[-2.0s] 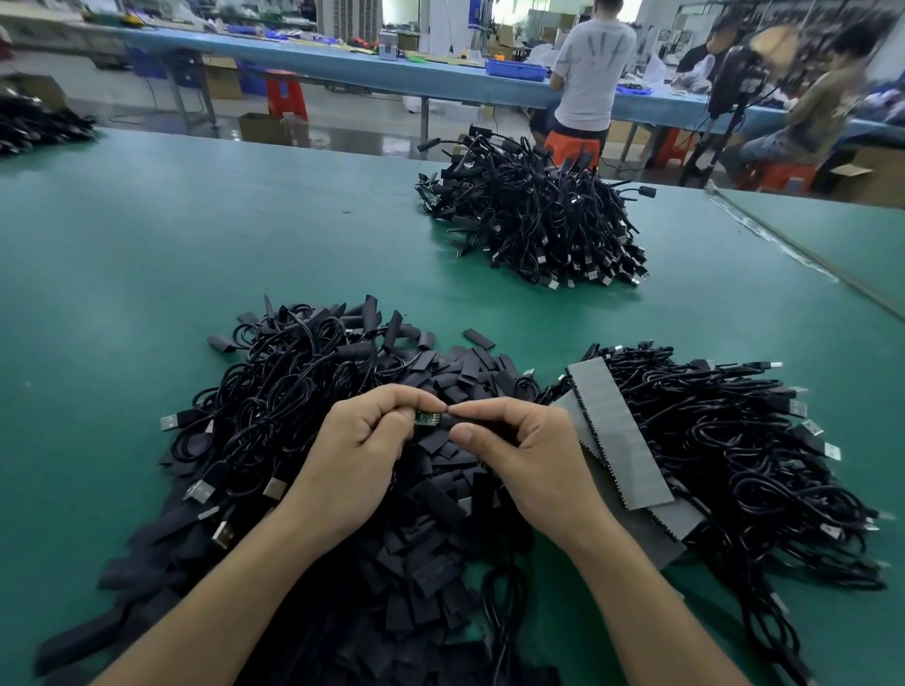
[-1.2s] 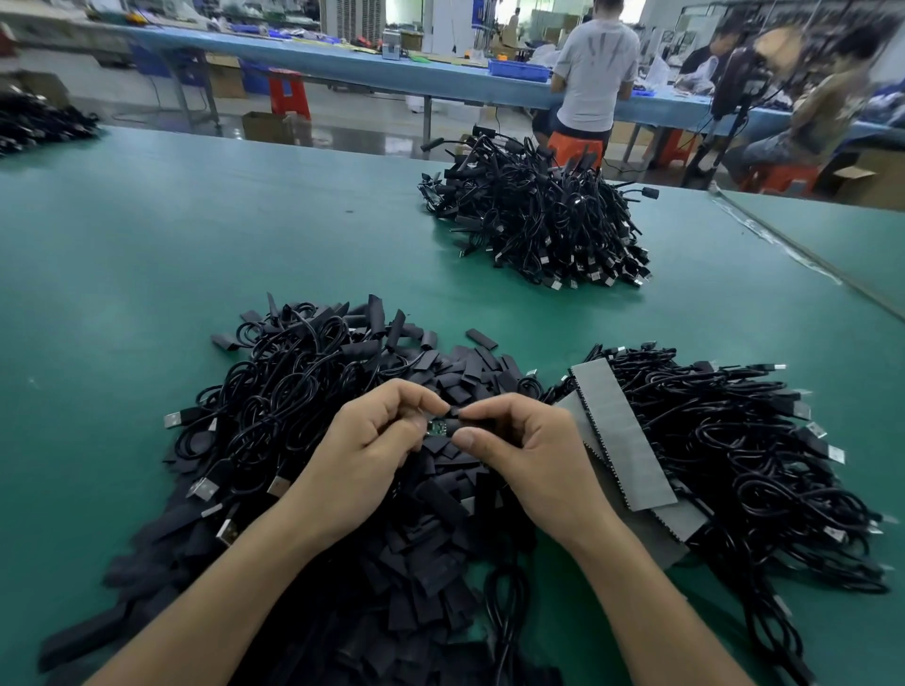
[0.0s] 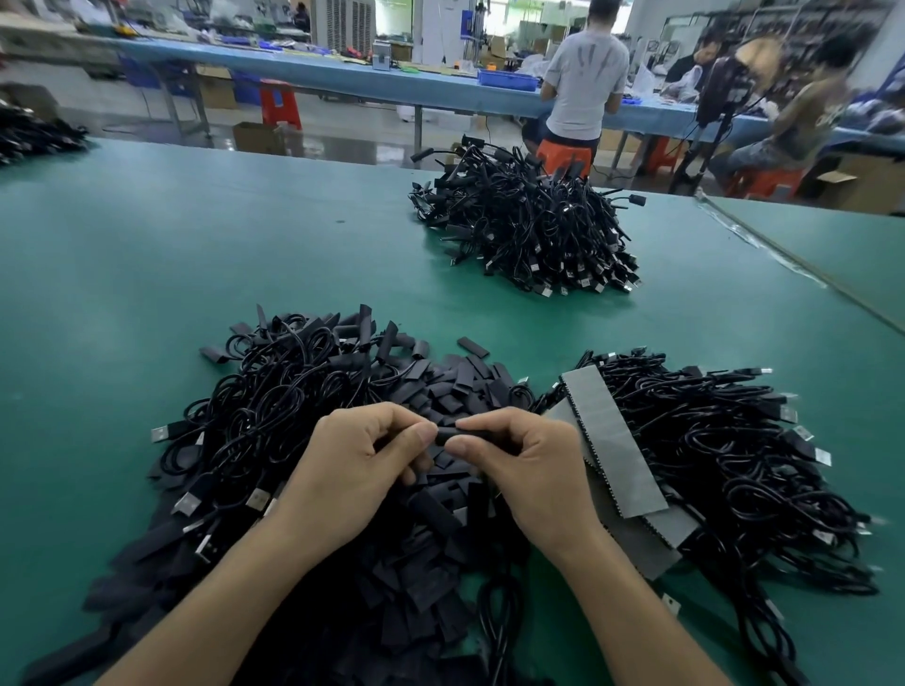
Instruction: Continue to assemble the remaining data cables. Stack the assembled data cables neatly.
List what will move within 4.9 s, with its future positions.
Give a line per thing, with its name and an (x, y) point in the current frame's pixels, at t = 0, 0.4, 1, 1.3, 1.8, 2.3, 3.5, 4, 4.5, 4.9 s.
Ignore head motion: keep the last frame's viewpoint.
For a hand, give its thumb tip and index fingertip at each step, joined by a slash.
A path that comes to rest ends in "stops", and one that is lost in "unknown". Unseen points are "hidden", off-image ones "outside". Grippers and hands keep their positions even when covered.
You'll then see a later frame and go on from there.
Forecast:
black sleeve casing: (467, 436) (465, 438) (464, 435) (465, 439) (464, 444) (464, 443) (460, 445) (465, 447) (464, 446) (448, 416)
left hand: (429, 428)/(436, 441) (430, 429)/(425, 450) (430, 442)/(425, 437) (428, 441)/(421, 447) (424, 443)/(424, 452) (422, 442)/(427, 450) (424, 444)/(429, 451) (426, 442)/(428, 457) (420, 445)/(430, 451) (417, 431)/(422, 438)
right hand: (446, 445)/(450, 425) (439, 452)/(450, 425) (441, 452)/(455, 422) (444, 452)/(449, 424) (442, 454)/(443, 426) (441, 452)/(445, 419) (432, 454)/(440, 420) (444, 457)/(449, 431) (438, 453)/(446, 417) (453, 424)/(465, 395)

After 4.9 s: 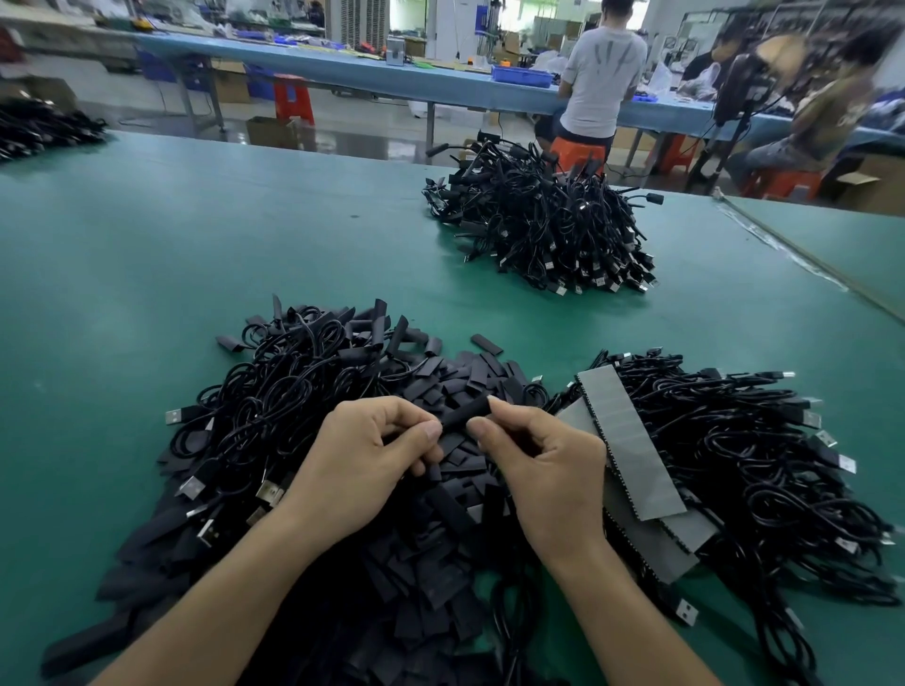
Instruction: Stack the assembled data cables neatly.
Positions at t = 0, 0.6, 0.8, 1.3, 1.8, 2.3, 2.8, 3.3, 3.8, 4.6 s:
black USB cable with circuit board: (438, 426) (456, 393) (395, 375) (367, 399) hidden hidden hidden hidden hidden hidden
black sleeve casing: (465, 413) (510, 367) (442, 315) (372, 302) (372, 302) (372, 302) hidden hidden hidden hidden
black USB cable with circuit board: (515, 608) (515, 608) (515, 608) (515, 608) (512, 602) (499, 541) (446, 436) (400, 428) (387, 432) (388, 434)
left hand: (433, 428)/(438, 435) (463, 423)/(452, 395) (440, 382)/(417, 363) (355, 377)/(368, 348) (399, 382)/(405, 374) (424, 393)/(427, 387) (468, 392)/(478, 386) (406, 357)/(407, 359) (390, 362)/(392, 356) (393, 365)/(395, 360)
right hand: (470, 422)/(482, 392) (535, 368)/(530, 375) (519, 378)/(520, 373) (541, 477)/(523, 443) (519, 496)/(509, 465) (506, 449)/(511, 432) (492, 369)/(490, 348) (475, 429)/(484, 396) (454, 446)/(467, 413) (511, 457)/(467, 406)

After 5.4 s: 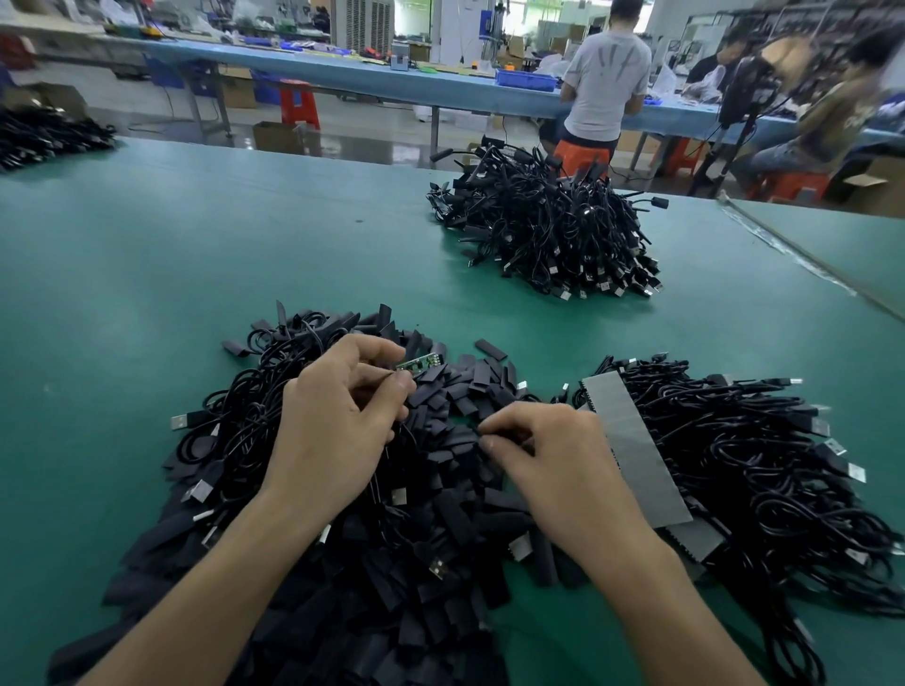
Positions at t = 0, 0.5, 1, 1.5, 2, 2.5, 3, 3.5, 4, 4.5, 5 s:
black USB cable with circuit board: (396, 438) (427, 404) (432, 395) (435, 394) (442, 402) (443, 404) (446, 408) (448, 414) stops
black sleeve casing: (495, 436) (476, 410) (490, 398) (490, 403) (493, 406) (493, 411) (501, 414) (491, 419) (490, 422) (481, 424) (483, 427)
left hand: (406, 372)/(408, 359) (447, 396)/(451, 372) (425, 388)/(438, 382) (424, 384)/(445, 379) (430, 391)/(448, 394) (431, 392)/(445, 396) (435, 395)/(451, 394) (448, 406)/(462, 402) (439, 409)/(438, 385) (445, 416)/(448, 392) (446, 421)/(446, 399)
right hand: (481, 434)/(473, 426) (448, 428)/(456, 390) (476, 410)/(488, 384) (476, 416)/(478, 394) (475, 423)/(476, 389) (468, 425)/(473, 392) (470, 423)/(467, 397) (459, 430)/(458, 396) stops

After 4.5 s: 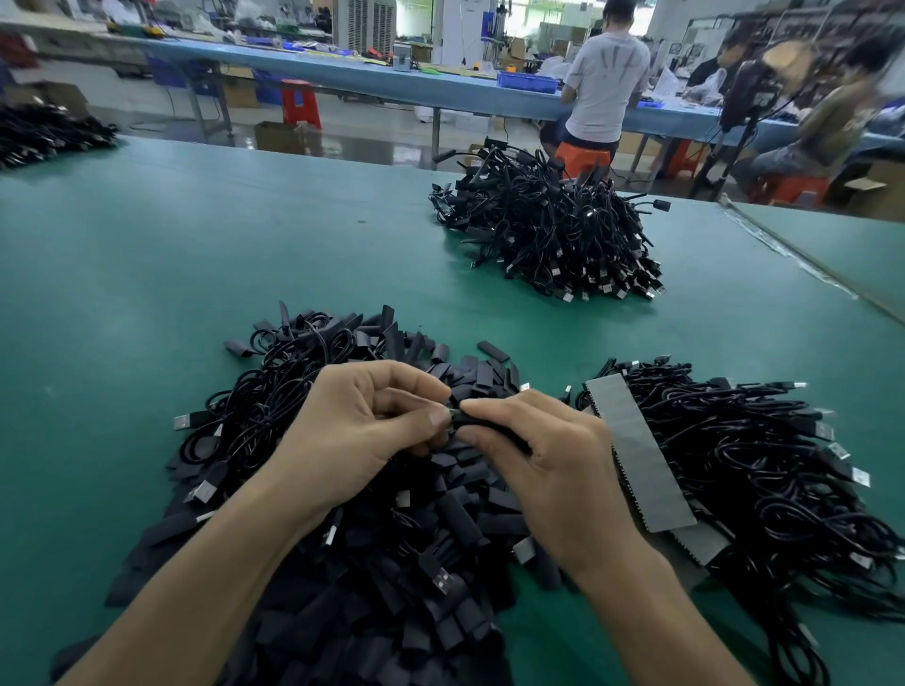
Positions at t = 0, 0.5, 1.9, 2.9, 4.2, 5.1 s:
black USB cable with circuit board: (451, 416) (453, 419) (452, 425) (436, 408) (387, 444) hidden
black sleeve casing: (486, 426) (488, 429) (487, 429) (464, 391) hidden hidden
black USB cable with circuit board: hidden hidden hidden hidden (541, 434) (472, 392)
left hand: (450, 418)/(454, 393) (452, 422)/(452, 400) (449, 424)/(454, 409) (438, 407)/(439, 391) (405, 389)/(391, 392) (482, 398)/(492, 381)
right hand: (465, 427)/(466, 398) (465, 426)/(465, 401) (464, 436)/(466, 406) (463, 408)/(475, 370) (529, 452)/(552, 409) (480, 384)/(476, 368)

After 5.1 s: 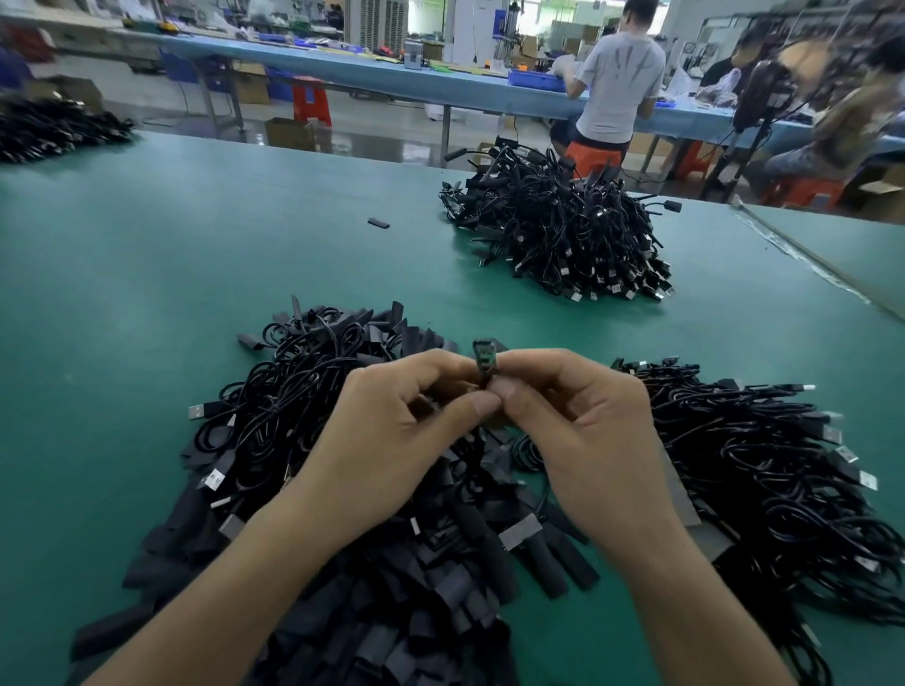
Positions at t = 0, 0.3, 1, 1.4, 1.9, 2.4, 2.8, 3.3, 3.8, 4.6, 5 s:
black USB cable with circuit board: (484, 389) (404, 394) (411, 431) (414, 439) (417, 446) (417, 446) (418, 447) (434, 437) (449, 400) (456, 404) (456, 407)
black sleeve casing: hidden hidden hidden hidden hidden (460, 468) (500, 427) (473, 419) (484, 417) (504, 411) (501, 413)
left hand: (493, 395)/(504, 379) (407, 332)/(418, 347) (433, 377)/(426, 392) (422, 374)/(435, 360) (433, 388)/(449, 366) (429, 388)/(448, 365) (433, 391)/(452, 368) (449, 398)/(466, 382) (453, 401)/(465, 385) (446, 396)/(468, 389) (444, 392)/(471, 395)
right hand: (491, 381)/(488, 364) (502, 432)/(496, 401) (503, 431)/(495, 439) (462, 462)/(466, 457) (472, 460)/(476, 452) (459, 467)/(438, 449) (488, 430)/(484, 405) (493, 419)/(475, 406) (462, 430)/(462, 391) (486, 420)/(486, 395) (485, 428)/(488, 406)

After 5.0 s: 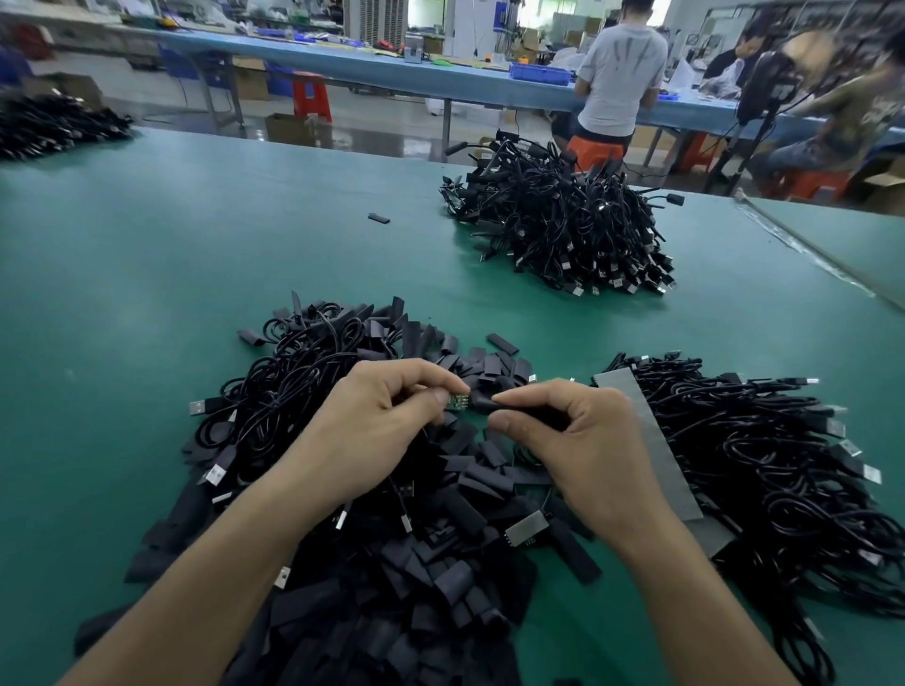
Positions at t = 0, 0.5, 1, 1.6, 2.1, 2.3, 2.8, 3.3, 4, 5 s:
black USB cable with circuit board: (457, 402) (459, 412) (465, 423) (463, 420) (464, 407) (460, 413) (460, 417) (454, 416) (455, 422) (446, 402)
black sleeve casing: (502, 407) (506, 415) (507, 426) (506, 427) (512, 416) (505, 423) (498, 424) (493, 420) (490, 426) (476, 393)
left hand: (444, 387)/(472, 390) (447, 396)/(475, 399) (453, 414)/(473, 400) (457, 409)/(468, 398) (457, 400)/(452, 409) (451, 406)/(447, 421) (453, 418)/(458, 429) (447, 412)/(451, 424) (447, 421)/(451, 434) (440, 409)/(447, 408)
right hand: (485, 423)/(488, 401) (484, 431)/(485, 399) (480, 438)/(478, 411) (475, 442)/(475, 408) (477, 422)/(478, 396) (470, 434)/(473, 400) (469, 431)/(470, 397) (472, 432)/(477, 399) (470, 436)/(469, 405) (488, 400)/(500, 373)

